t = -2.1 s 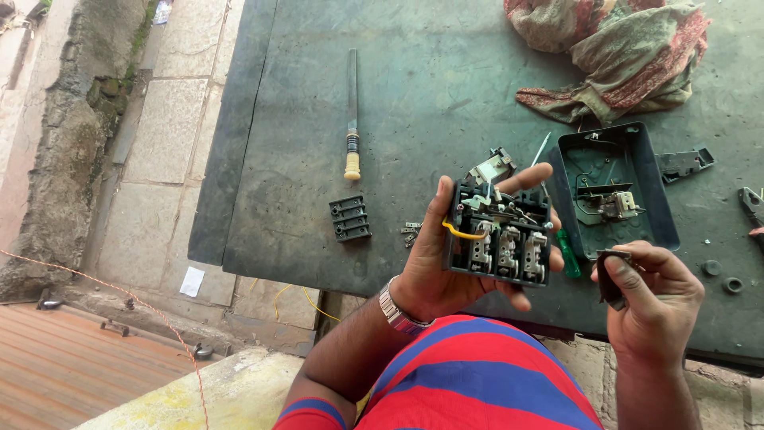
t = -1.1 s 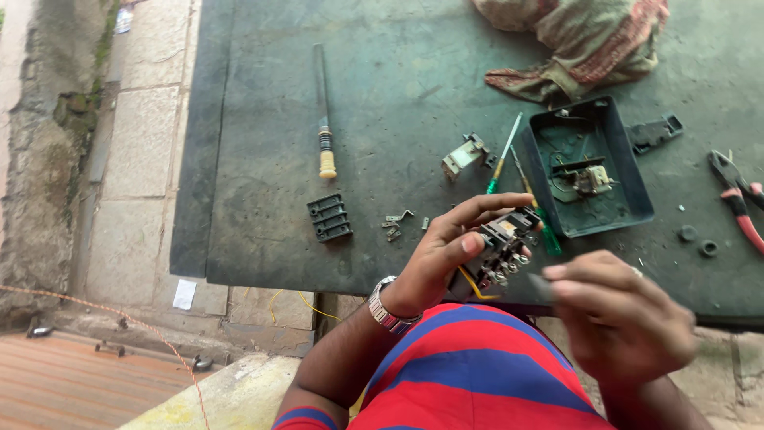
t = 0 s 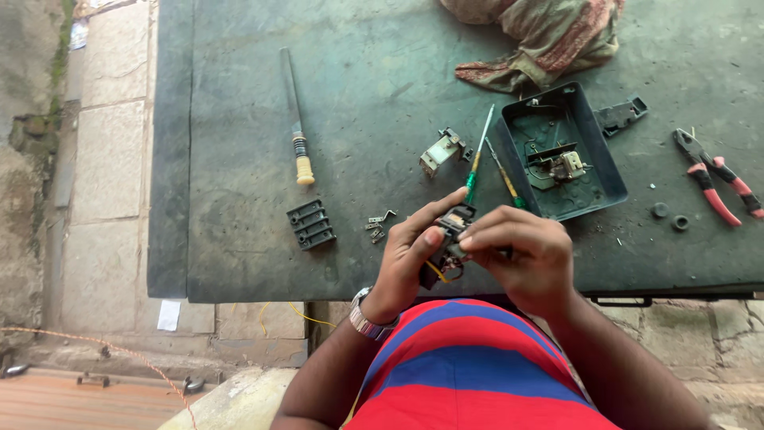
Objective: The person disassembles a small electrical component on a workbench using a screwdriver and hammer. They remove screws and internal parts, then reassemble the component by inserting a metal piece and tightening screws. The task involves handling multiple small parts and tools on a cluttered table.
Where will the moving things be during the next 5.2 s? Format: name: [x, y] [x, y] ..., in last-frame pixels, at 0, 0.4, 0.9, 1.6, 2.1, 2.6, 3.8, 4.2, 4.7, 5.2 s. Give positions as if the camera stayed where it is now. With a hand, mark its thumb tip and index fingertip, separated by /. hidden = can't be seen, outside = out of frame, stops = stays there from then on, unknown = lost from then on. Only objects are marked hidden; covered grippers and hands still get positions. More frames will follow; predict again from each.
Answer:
black switch block with yellow wire: [448, 245] [383, 239] [374, 256] [432, 276] [475, 281] [476, 286] [479, 294] [480, 291] [481, 284] [480, 284]
folded dark piece of sandpaper: [460, 250] [408, 194] [384, 192] stops
large green-handled screwdriver with yellowish shaft: [510, 186] [510, 186] [510, 186] [503, 206] [584, 282] [526, 343] [503, 320] [504, 325] [512, 349] [503, 362]
left hand: [436, 227]/[459, 189] [344, 224]/[383, 191] [342, 242]/[377, 213] [410, 278]/[419, 238] [426, 241]/[474, 239] [426, 235]/[490, 235] [449, 246]/[503, 261] [450, 244]/[503, 260] [446, 237]/[508, 250] [446, 237]/[508, 251]
right hand: [471, 245]/[471, 239] [404, 197]/[405, 187] [485, 181]/[486, 174] [539, 182]/[534, 175] [646, 267]/[612, 256] [525, 309]/[518, 294] [502, 298]/[491, 284] [495, 289]/[493, 277] [501, 285]/[501, 276] [500, 290]/[502, 280]

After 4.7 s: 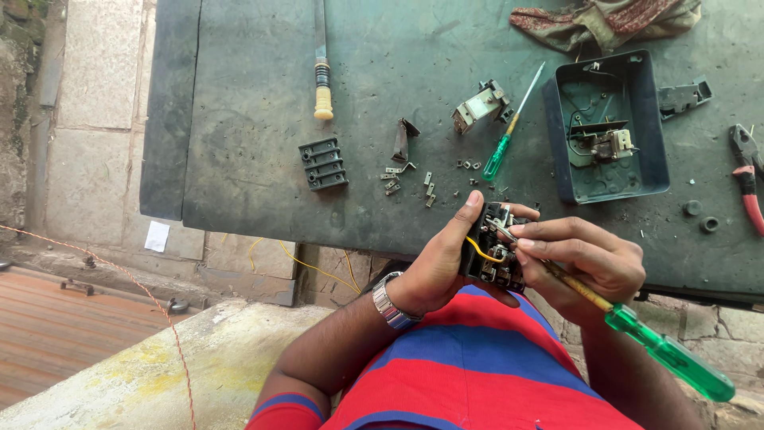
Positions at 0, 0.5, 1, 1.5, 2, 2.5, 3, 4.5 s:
large green-handled screwdriver with yellowish shaft: [600, 303] [600, 304] [595, 309] [590, 313] [590, 316] [592, 315] [587, 314] [586, 319]
right hand: [519, 250]/[524, 240] [517, 256]/[522, 245] [516, 257]/[519, 248] [514, 261]/[518, 250] [511, 256]/[517, 251] [509, 257]/[515, 249] [508, 261]/[512, 252] [511, 266]/[516, 256]

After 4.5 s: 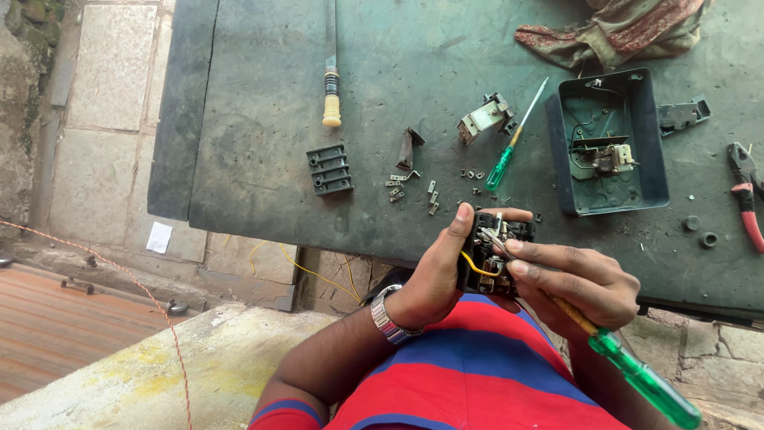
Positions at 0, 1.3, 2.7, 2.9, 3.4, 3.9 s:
black switch block with yellow wire: [494, 253] [491, 251] [571, 309] [612, 294] [608, 258] [593, 260]
large green-handled screwdriver with yellowish shaft: [586, 325] [586, 316] [741, 304] [734, 281] outside outside
left hand: [458, 200]/[525, 217] [455, 201]/[518, 213] [496, 220]/[599, 248] [534, 210]/[631, 243] [601, 223]/[629, 228] [579, 217]/[614, 227]
right hand: [513, 272]/[518, 262] [512, 270]/[516, 261] [715, 272]/[719, 274] [716, 269]/[722, 270] [688, 320]/[699, 308] [633, 268]/[642, 263]

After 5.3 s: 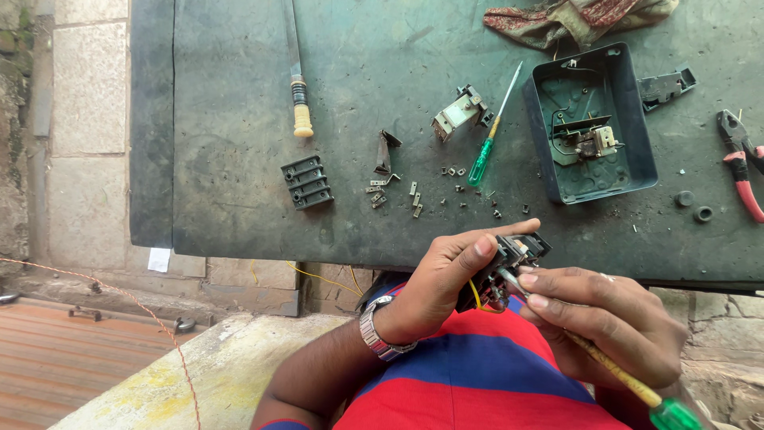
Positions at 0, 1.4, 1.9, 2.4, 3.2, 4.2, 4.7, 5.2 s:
black switch block with yellow wire: [501, 269] [501, 268] [502, 259] [362, 228] [301, 245] [327, 242] [331, 252] [333, 259]
folded dark piece of sandpaper: [386, 152] [386, 152] [386, 152] [386, 152] [391, 144] [338, 263] [340, 262] [344, 274]
large green-handled screwdriver with yellowish shaft: [627, 379] [636, 371] [675, 371] [539, 171] [527, 104] stops
left hand: [488, 238]/[532, 226] [489, 239]/[530, 225] [485, 230]/[529, 218] [307, 204]/[370, 179] [241, 228]/[310, 197] [268, 215]/[355, 193] [285, 229]/[357, 205] [295, 235]/[361, 214]
right hand: [526, 304]/[539, 298] [527, 295]/[542, 294] [556, 304]/[567, 299] [529, 204]/[539, 204] [383, 147]/[399, 134] [338, 257]/[330, 253] [344, 267]/[320, 260] [332, 278]/[316, 268]

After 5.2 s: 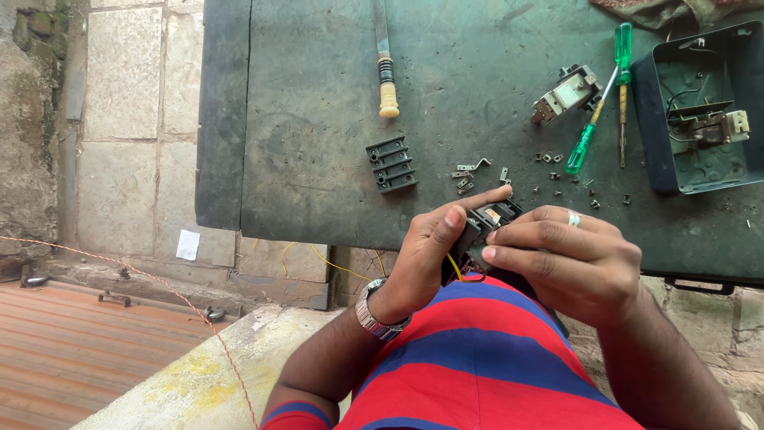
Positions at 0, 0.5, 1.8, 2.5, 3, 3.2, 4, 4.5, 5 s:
black switch block with yellow wire: [480, 239] [482, 242] [388, 239] [406, 234] [408, 241] [391, 230] [397, 224] [380, 219] [394, 224]
folded dark piece of sandpaper: [480, 257] [485, 252] [483, 111] stops
left hand: [453, 209]/[503, 194] [455, 213]/[502, 195] [338, 224]/[398, 187] [356, 210]/[416, 176] [357, 218]/[417, 184] [335, 219]/[400, 176] [348, 207]/[405, 169] [334, 196]/[392, 161] [339, 212]/[400, 169]
right hand: [496, 258]/[491, 244] [504, 255]/[498, 240] [545, 151]/[552, 131] outside unknown

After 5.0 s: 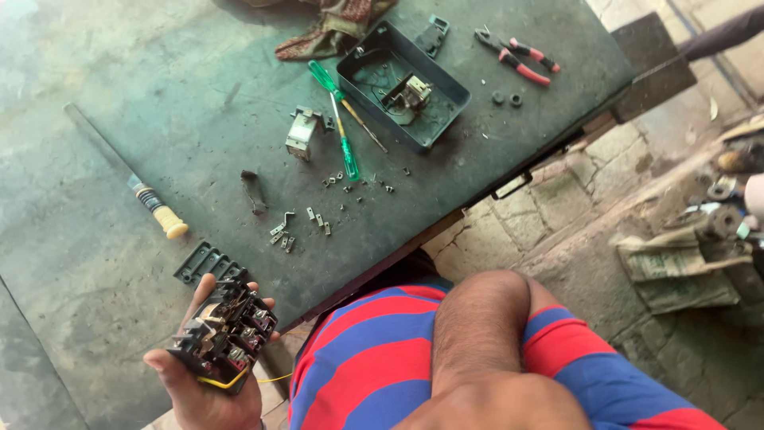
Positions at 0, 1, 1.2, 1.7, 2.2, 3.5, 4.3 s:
black switch block with yellow wire: [224, 334] [306, 259] [316, 253] [346, 276] [275, 334] [300, 257] [329, 232]
folded dark piece of sandpaper: [254, 191] [254, 191] [254, 191] [254, 191] [254, 191] [330, 264] [359, 249]
left hand: [141, 370]/[206, 285] [247, 269]/[284, 223] [257, 257]/[282, 208] [288, 297]/[306, 238] [197, 370]/[240, 288] [230, 263]/[297, 207] [296, 239]/[313, 194]
right hand: [485, 383]/[489, 399] [485, 271]/[486, 272] [474, 230]/[477, 227] [385, 131]/[388, 123] [240, 193]/[244, 167] [323, 261]/[318, 258] [356, 248]/[349, 243]

